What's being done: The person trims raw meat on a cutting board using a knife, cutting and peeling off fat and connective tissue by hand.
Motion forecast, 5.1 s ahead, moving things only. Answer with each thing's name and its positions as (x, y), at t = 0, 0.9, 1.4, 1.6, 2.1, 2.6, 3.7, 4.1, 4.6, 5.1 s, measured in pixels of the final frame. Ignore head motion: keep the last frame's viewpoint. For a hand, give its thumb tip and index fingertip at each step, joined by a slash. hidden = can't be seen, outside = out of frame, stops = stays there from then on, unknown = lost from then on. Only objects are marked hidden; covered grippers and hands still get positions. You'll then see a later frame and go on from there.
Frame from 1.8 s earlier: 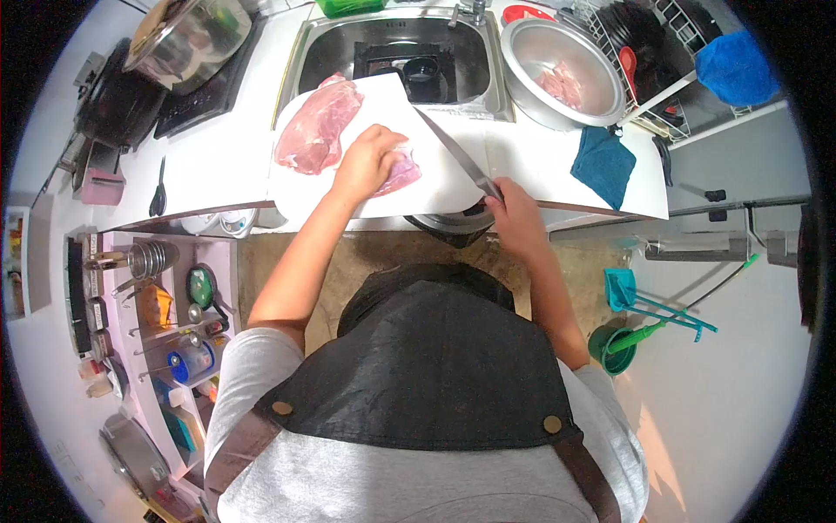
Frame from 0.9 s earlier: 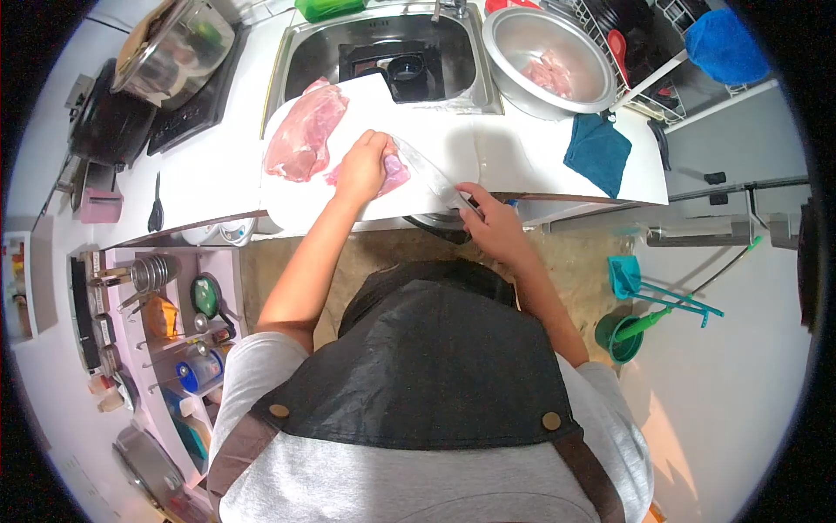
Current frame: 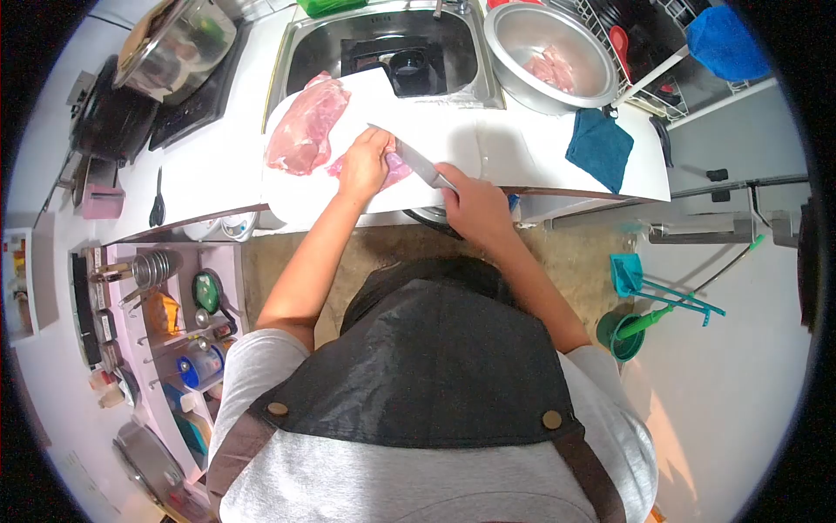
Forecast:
steel kitchen knife: (418, 162) (427, 171) (419, 176) (409, 167) (402, 179) (407, 163) (381, 170) (411, 155) (403, 160) (386, 156)
small slice of raw meat: (391, 169) (386, 169) (386, 172) (380, 171) (379, 172) (371, 169) stops
left hand: (383, 147)/(388, 145) (386, 154)/(384, 145) (378, 154)/(383, 153) (374, 150)/(378, 149) (367, 152)/(371, 152) (359, 140)/(361, 141) (340, 147)/(348, 142) (349, 138)/(353, 135) (361, 138)/(359, 137) (360, 136)/(362, 134)
right hand: (449, 192)/(444, 170) (453, 202)/(451, 178) (437, 201)/(436, 177) (427, 196)/(425, 171) (427, 207)/(421, 181) (431, 199)/(429, 172) (408, 199)/(395, 167) (435, 191)/(425, 162) (428, 197)/(420, 166) (408, 199)/(404, 164)

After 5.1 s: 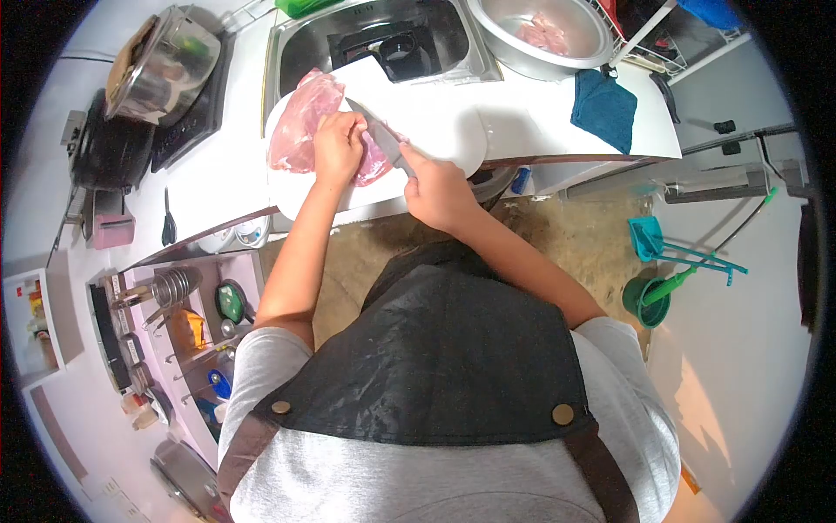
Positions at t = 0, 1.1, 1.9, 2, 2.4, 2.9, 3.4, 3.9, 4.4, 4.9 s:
steel kitchen knife: (387, 141) (405, 170) (414, 141) (419, 135) (413, 141) (410, 104) (416, 110) stops
small slice of raw meat: (372, 157) (373, 151) (376, 151) (377, 150) (378, 151) (381, 150) (364, 165) (355, 158) (364, 158) (363, 164)
left hand: (359, 125)/(360, 123) (329, 128)/(328, 127) (354, 164)/(339, 163) (355, 164)/(339, 162) (355, 164)/(339, 163) (365, 147)/(363, 137) (351, 139)/(354, 136) (360, 154)/(347, 134) (375, 156)/(365, 141) (374, 169)/(366, 141)
right hand: (415, 182)/(406, 147) (458, 191)/(434, 182) (459, 178)/(441, 148) (462, 175)/(445, 141) (455, 176)/(433, 144) (430, 133)/(417, 115) (356, 156)/(355, 145) (356, 146)/(353, 142) (335, 142)/(336, 146) (361, 164)/(347, 154)

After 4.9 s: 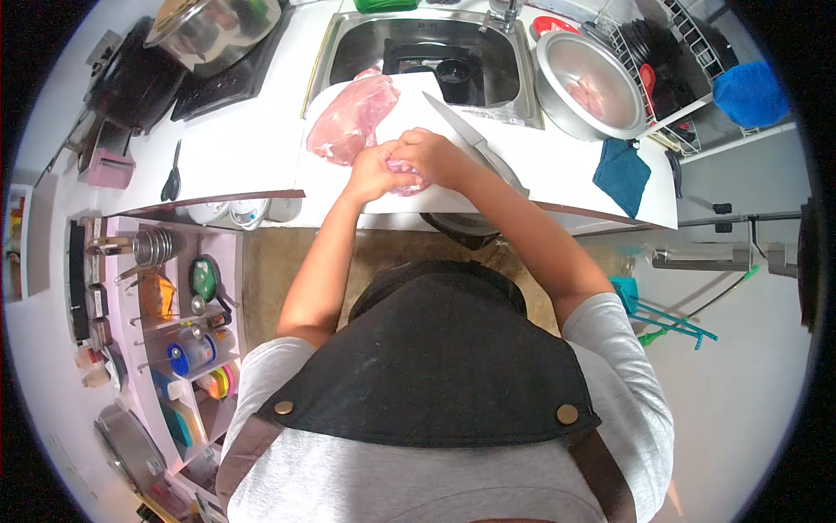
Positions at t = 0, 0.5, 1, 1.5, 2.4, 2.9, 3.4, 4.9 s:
small slice of raw meat: (405, 173) (411, 168) (409, 159) (397, 154) (407, 147) (420, 149) (421, 151) (438, 152)
left hand: (417, 180)/(414, 151) (408, 169)/(403, 149) (403, 158)/(409, 140) (401, 162)/(404, 149) (384, 124)/(390, 120) (382, 151)/(380, 144) (421, 156)/(420, 154) (448, 58)/(445, 51)
right hand: (407, 172)/(395, 158) (406, 145)/(405, 148) (415, 136)/(414, 127) (419, 144)/(421, 135) (438, 70)/(437, 69) (581, 234)/(576, 235) (468, 83)/(470, 74) (515, 143)/(510, 139)

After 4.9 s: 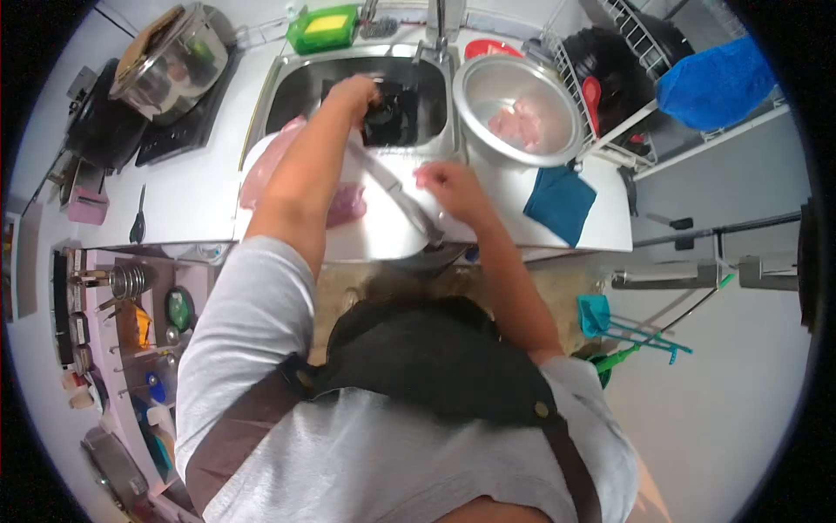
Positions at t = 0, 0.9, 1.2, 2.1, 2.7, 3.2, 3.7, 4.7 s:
small slice of raw meat: (345, 204) (311, 202) (310, 205) (327, 204) (329, 201) (323, 207) (331, 206) (320, 201)
left hand: (373, 98)/(372, 91) (309, 211)/(310, 201) (314, 220)/(312, 204) (325, 209)/(322, 203) (316, 204)/(319, 199) (310, 193)/(319, 197) stops
right hand: (422, 187)/(419, 182) (320, 227)/(315, 220) (325, 213)/(326, 212) (327, 199)/(329, 200) (332, 190)/(335, 184) (312, 201)/(319, 196) (321, 188)/(320, 194) (317, 192)/(318, 190)

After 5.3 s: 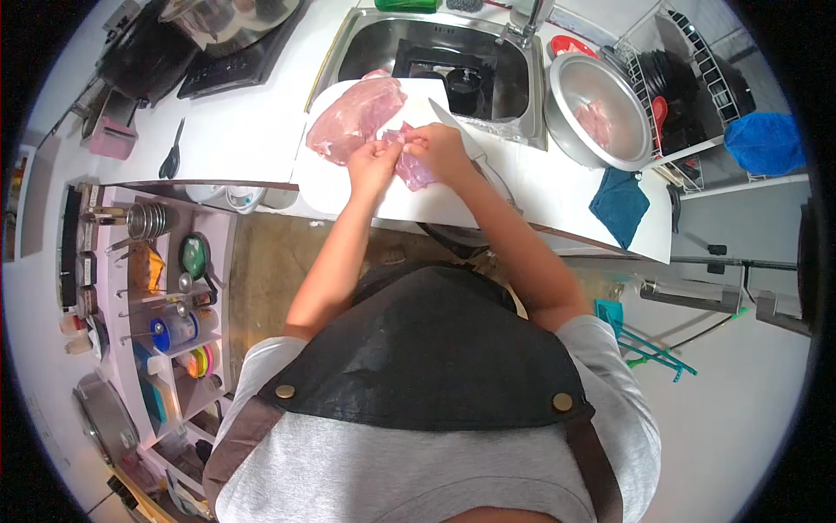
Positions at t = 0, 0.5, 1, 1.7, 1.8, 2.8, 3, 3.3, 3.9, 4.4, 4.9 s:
small slice of raw meat: (410, 161) (411, 158) (410, 164) (412, 166) (414, 166) (418, 164) (408, 172) (409, 174) (413, 183) (422, 169) (426, 167)
left hand: (398, 143)/(398, 149) (396, 147)/(395, 150) (393, 143)/(392, 149) (411, 142)/(398, 150) (410, 144)/(398, 152) (422, 143)/(435, 130) (419, 143)/(433, 127) (420, 145)/(433, 129) (434, 157)/(440, 154) (425, 143)/(435, 139) (414, 149)/(417, 139)
right hand: (409, 143)/(415, 143) (424, 165)/(428, 161) (405, 159)/(401, 155) (414, 161)/(411, 159) (421, 171)/(418, 171) (436, 184)/(431, 177) (405, 167)/(402, 161) (407, 173)/(406, 167) (420, 187)/(413, 179) (454, 192)/(445, 191) (457, 67)/(448, 59)

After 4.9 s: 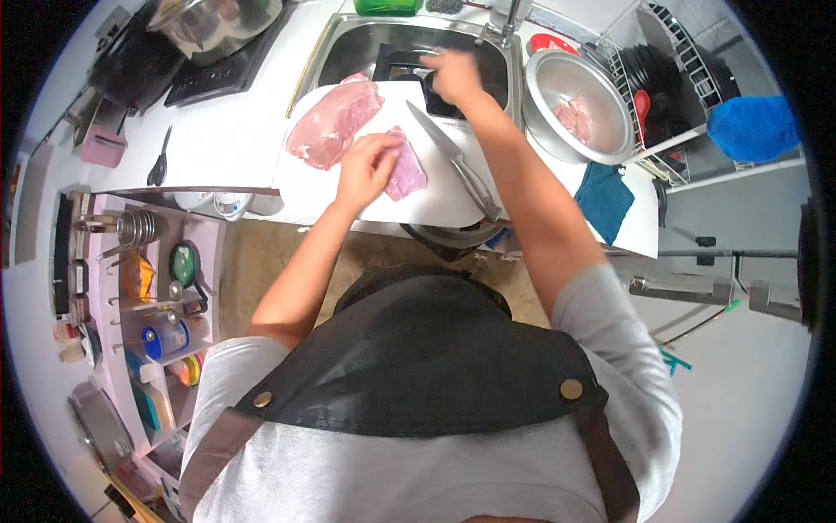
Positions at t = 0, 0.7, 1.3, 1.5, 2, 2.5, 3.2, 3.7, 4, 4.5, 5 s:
steel kitchen knife: (451, 152) (451, 152) (451, 152) (451, 152) (451, 152) (451, 152) (458, 159) (473, 176) (495, 196) (475, 192) (465, 202)
left hand: (389, 150)/(393, 141) (412, 151)/(412, 151) (415, 160)/(392, 123) (412, 160)/(391, 120) (416, 174)/(391, 120) (416, 179)/(396, 121) (412, 170)/(409, 161) (413, 162)/(413, 156) (417, 153)/(413, 150) (409, 160)/(407, 156) (421, 155)/(424, 151)
right hand: (434, 68)/(424, 61) (416, 161)/(417, 150) (417, 159)/(419, 154) (409, 159)/(408, 154) (422, 165)/(418, 161) (419, 176)/(416, 168) (462, 187)/(474, 181) (483, 212)/(484, 200) (507, 241)/(508, 226) (482, 237)/(487, 207) (505, 246)/(494, 219)

